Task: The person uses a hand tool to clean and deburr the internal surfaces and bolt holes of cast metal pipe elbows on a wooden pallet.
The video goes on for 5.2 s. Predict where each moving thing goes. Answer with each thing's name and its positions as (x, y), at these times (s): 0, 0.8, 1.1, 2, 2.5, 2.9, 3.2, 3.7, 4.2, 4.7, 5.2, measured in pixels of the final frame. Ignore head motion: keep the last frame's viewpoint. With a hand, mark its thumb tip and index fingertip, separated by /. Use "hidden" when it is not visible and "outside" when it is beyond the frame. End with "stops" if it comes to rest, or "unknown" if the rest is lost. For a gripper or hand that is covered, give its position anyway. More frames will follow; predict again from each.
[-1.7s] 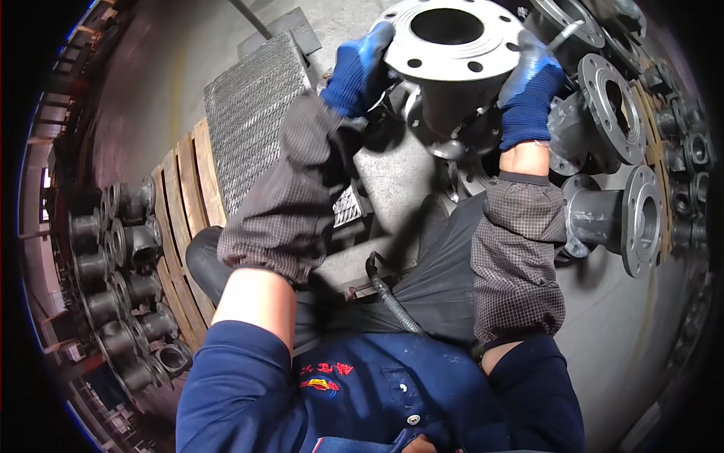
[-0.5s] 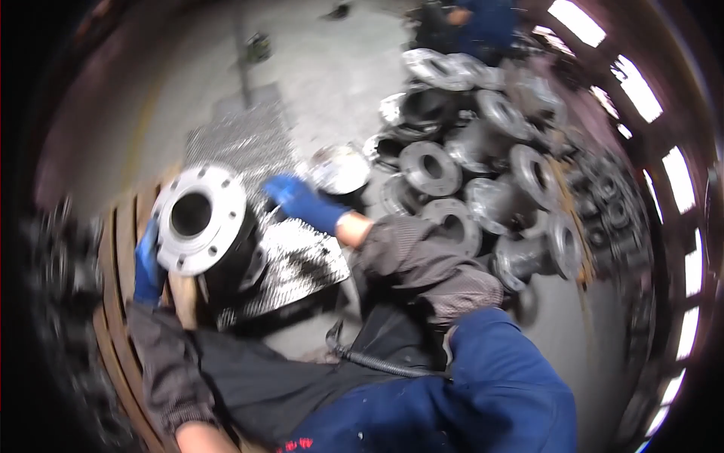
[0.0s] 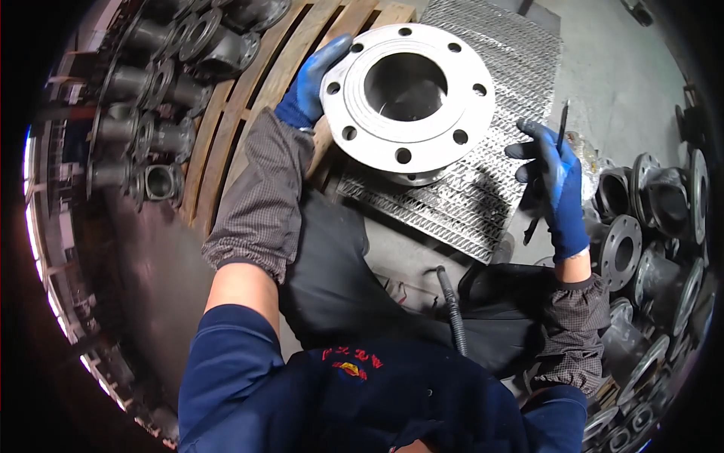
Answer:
flanged cast metal pipe fitting: (407, 104) (501, 203) (482, 212) (416, 144) (452, 191) (459, 167) (444, 165) (431, 183) (435, 182) (430, 186) (437, 191)
thin flat metal scraper: (551, 170) (602, 170) (596, 190) (514, 156) (510, 242) (518, 220) (517, 220) (568, 176) (555, 135) (563, 117) (571, 150)
left hand: (344, 38)/(366, 43) (514, 177)/(507, 128) (459, 188)/(463, 136) (345, 121)/(360, 110) (458, 130)/(475, 92) (454, 49)/(470, 43) (447, 41)/(452, 39) (452, 84)/(451, 51) (462, 82)/(461, 52) (453, 83)/(455, 56) (466, 88)/(467, 62)
right hand: (542, 129)/(525, 125) (569, 173)/(573, 150) (561, 191)/(567, 164) (503, 118)/(493, 109) (542, 171)/(532, 161) (531, 180)/(531, 157) (548, 158)/(528, 172) (566, 154)/(546, 153) (511, 125)/(513, 114) (512, 120)/(507, 107) (512, 124)/(518, 121)

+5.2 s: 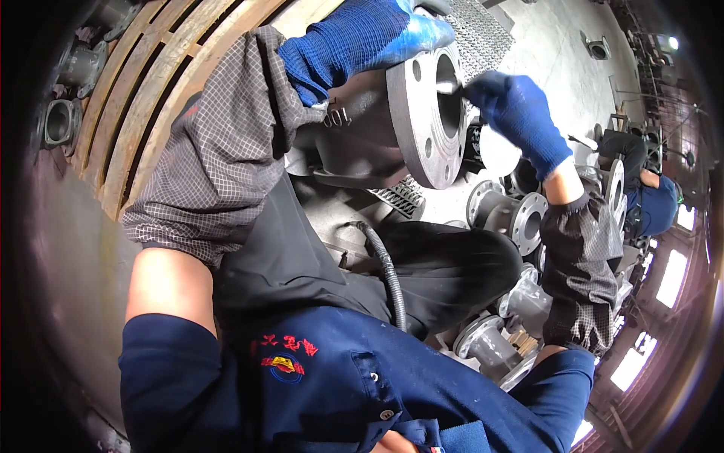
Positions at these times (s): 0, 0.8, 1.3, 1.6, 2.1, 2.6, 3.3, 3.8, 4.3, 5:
flanged cast metal pipe fitting: (382, 122) (389, 125) (391, 124) (392, 127) (397, 134) (399, 133) (401, 144) (401, 144) (401, 144) (394, 136)
thin flat metal scraper: (515, 113) (514, 99) (516, 116) (515, 123) (516, 136) (520, 131) (519, 151) (517, 150) (518, 148) (539, 140)
left hand: (445, 31)/(450, 12) (457, 37)/(466, 17) (462, 47)/(468, 25) (464, 52)/(471, 29) (474, 61)/(478, 38) (477, 66)/(481, 42) (487, 80)/(489, 52) (490, 84)/(493, 54) (490, 76)/(486, 48) (485, 65)/(488, 44)
right hand: (463, 79)/(467, 78) (468, 71)/(471, 72) (472, 89)/(473, 89) (475, 93)/(476, 92) (474, 105)/(479, 107) (478, 101)/(480, 102) (477, 114)/(481, 115) (475, 117)/(481, 120) (479, 115)/(483, 117) (527, 112)/(514, 119)

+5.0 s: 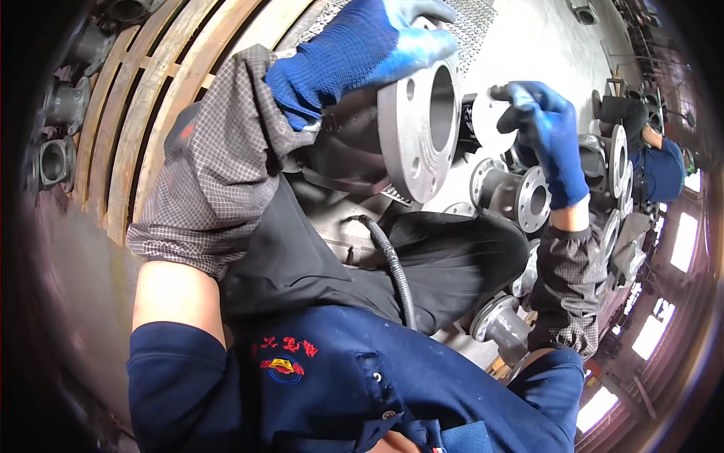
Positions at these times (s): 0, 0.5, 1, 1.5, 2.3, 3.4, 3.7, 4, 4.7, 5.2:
flanged cast metal pipe fitting: (376, 131) (381, 95) (340, 84) (313, 83) (381, 84) (332, 66) (346, 53) (322, 45) (309, 107) (337, 70)
thin flat metal scraper: (532, 117) (470, 168) (427, 92) (412, 84) (466, 114) (401, 141) (385, 151) (396, 111) (373, 195) (371, 173)
left hand: (461, 45)/(463, 21) (422, 8)/outside outside (333, 123)/(317, 17) (391, 143)/(432, 63) (270, 74)/(256, 4) (322, 27)/outside (258, 20)/outside (227, 57)/(236, 13) (295, 23)/outside
right hand: (515, 89)/(503, 96) (480, 120)/(458, 118) (446, 39)/(419, 46) (409, 27)/(379, 39) (476, 67)/(457, 57) (407, 114)/(391, 110) (427, 88)/(401, 85) (407, 71)/(383, 73) (411, 97)/(387, 91) (404, 97)/(385, 102)

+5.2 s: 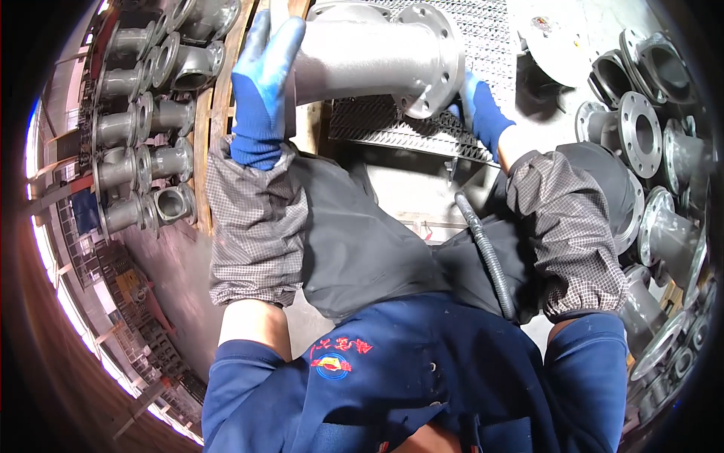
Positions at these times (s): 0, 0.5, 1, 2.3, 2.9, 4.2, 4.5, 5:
flanged cast metal pipe fitting: (368, 62) (357, 41) (375, 88) (374, 54) (374, 46) (378, 56) (369, 45) (342, 42)
thin flat metal scraper: (457, 147) (443, 112) (496, 134) (486, 110) (481, 114) (482, 202) (476, 204) (447, 13)
die grinder with flexible hose: (464, 206) (464, 206) (464, 206) (464, 206) (464, 206) (500, 225) (498, 223) (391, 18)
left hand: (293, 47)/(305, 15) (305, 50)/(267, 15) (271, 41)/(288, 27) (297, 45)/(295, 13) (307, 14)/outside outside outside outside
right hand: (458, 63)/(444, 75) (461, 51)/(440, 61) (479, 74)/(472, 80) (479, 59)/(464, 58) (481, 61)/(461, 68) (477, 204)/(489, 201) (478, 212)/(483, 207) (390, 24)/(383, 19)

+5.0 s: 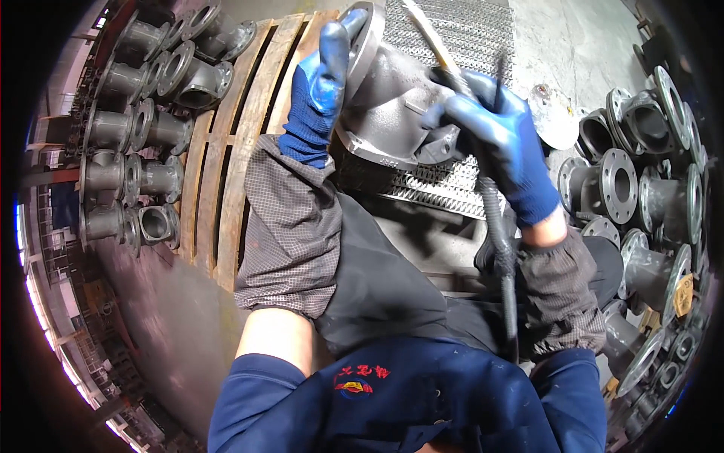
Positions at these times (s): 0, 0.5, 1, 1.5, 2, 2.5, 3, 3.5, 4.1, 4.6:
flanged cast metal pipe fitting: (390, 96) (419, 75) (429, 95) (390, 109) (401, 107) (401, 106) (394, 107) (397, 108) (404, 103) (403, 84)
thin flat metal scraper: (499, 96) (379, 104) (377, 147) (433, 174) hidden hidden hidden hidden (565, 179) (546, 156)
die grinder with flexible hose: (466, 96) (368, 86) (370, 101) (471, 119) (519, 192) (504, 172) (499, 173) (500, 166) (550, 165) (530, 136)
left hand: (339, 25)/(367, 21) (367, 32)/(396, 19) (343, 31)/(374, 31) (370, 33)/(377, 22) (369, 44)/(372, 19) (361, 39)/(380, 11) (349, 44)/(370, 12) (356, 43)/(380, 16) (353, 45)/(374, 25) (325, 31)/(339, 34)
right hand: (456, 98)/(438, 86) (354, 108)/(376, 110) (377, 65)/(340, 78) (460, 105)/(428, 69) (517, 207)/(511, 185) (501, 181)/(491, 157) (495, 185)/(486, 158) (503, 174)/(492, 150) (549, 168)/(541, 157) (528, 148)/(513, 135)

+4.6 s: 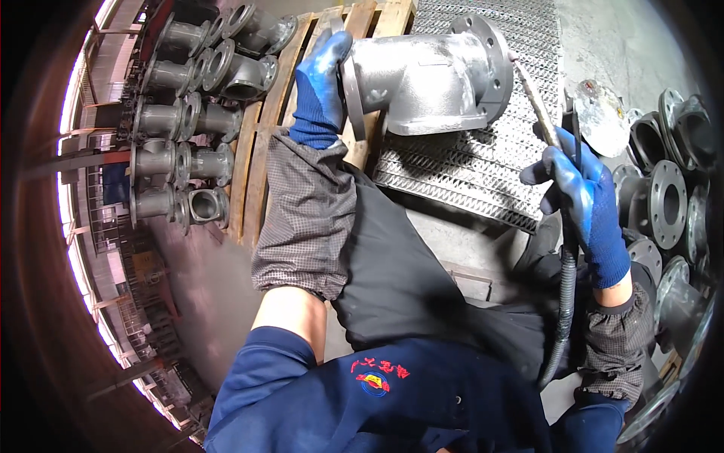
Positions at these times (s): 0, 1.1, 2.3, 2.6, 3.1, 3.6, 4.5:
flanged cast metal pipe fitting: (428, 82) (456, 75) (450, 74) (463, 76) (471, 79) (477, 91) (465, 74)
thin flat metal scraper: (578, 164) (469, 162) (477, 159) (479, 158) (522, 216) (518, 149) (576, 170)
die grinder with flexible hose: (554, 142) (453, 143) (460, 141) (460, 156) (512, 180) (498, 202) (576, 199)
left hand: (338, 35)/(357, 34) (370, 46)/(382, 47) (365, 40)/(385, 45) (382, 59)/(405, 58) (411, 96)/(420, 97) (476, 124)/(514, 147) (482, 93)/(483, 83)
right hand: (556, 154)/(542, 138) (449, 154)/(451, 131) (457, 153)/(451, 136) (461, 157)/(454, 147) (530, 146)/(495, 142) (524, 157)/(477, 186) (568, 181)/(561, 193)

